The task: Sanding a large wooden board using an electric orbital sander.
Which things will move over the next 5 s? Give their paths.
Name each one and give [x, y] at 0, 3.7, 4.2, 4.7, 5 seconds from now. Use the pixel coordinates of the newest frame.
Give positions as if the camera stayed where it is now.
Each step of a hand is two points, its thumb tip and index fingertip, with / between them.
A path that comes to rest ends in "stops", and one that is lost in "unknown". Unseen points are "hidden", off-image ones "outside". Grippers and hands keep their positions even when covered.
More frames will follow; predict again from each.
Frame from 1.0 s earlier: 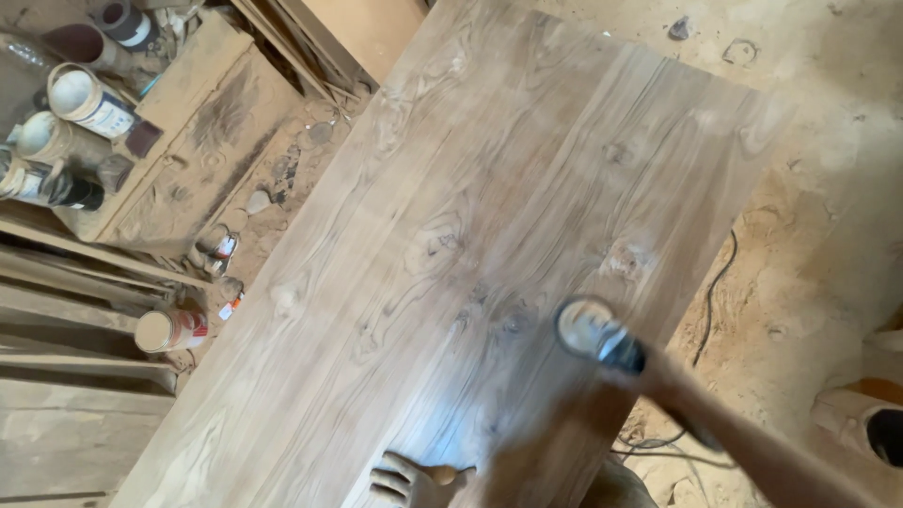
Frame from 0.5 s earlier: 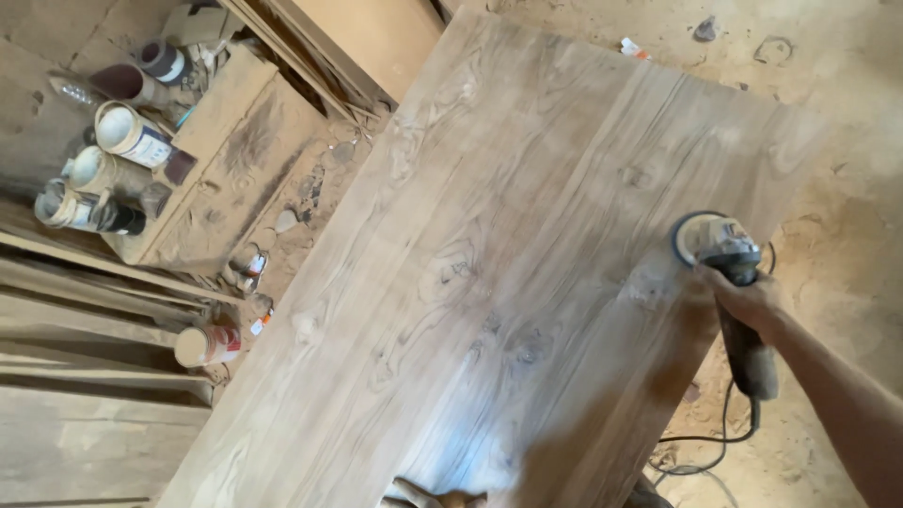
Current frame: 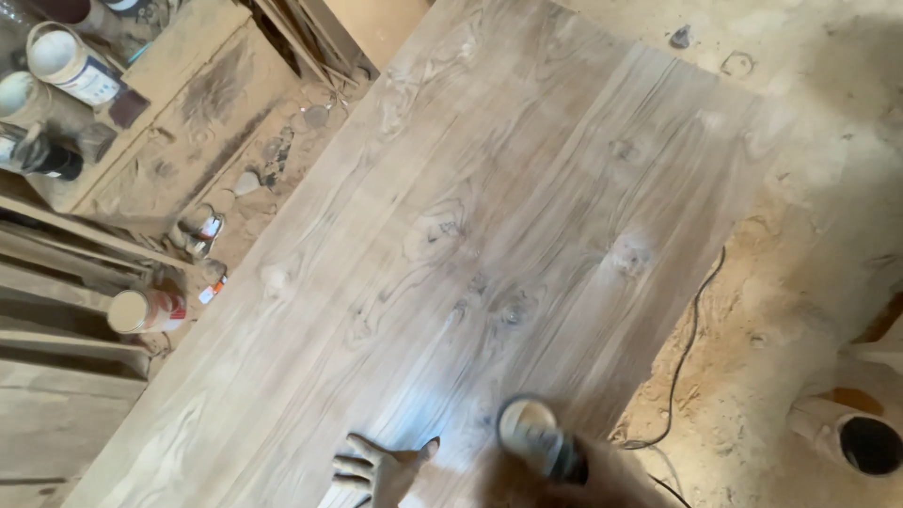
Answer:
black electric sander with round pad: [562, 457] [730, 202] [805, 149] [698, 299] [637, 373]
right hand: [552, 490]/[561, 439] [702, 212]/[714, 212] [774, 150]/[787, 185] [675, 312]/[694, 308] [653, 344]/[669, 326]

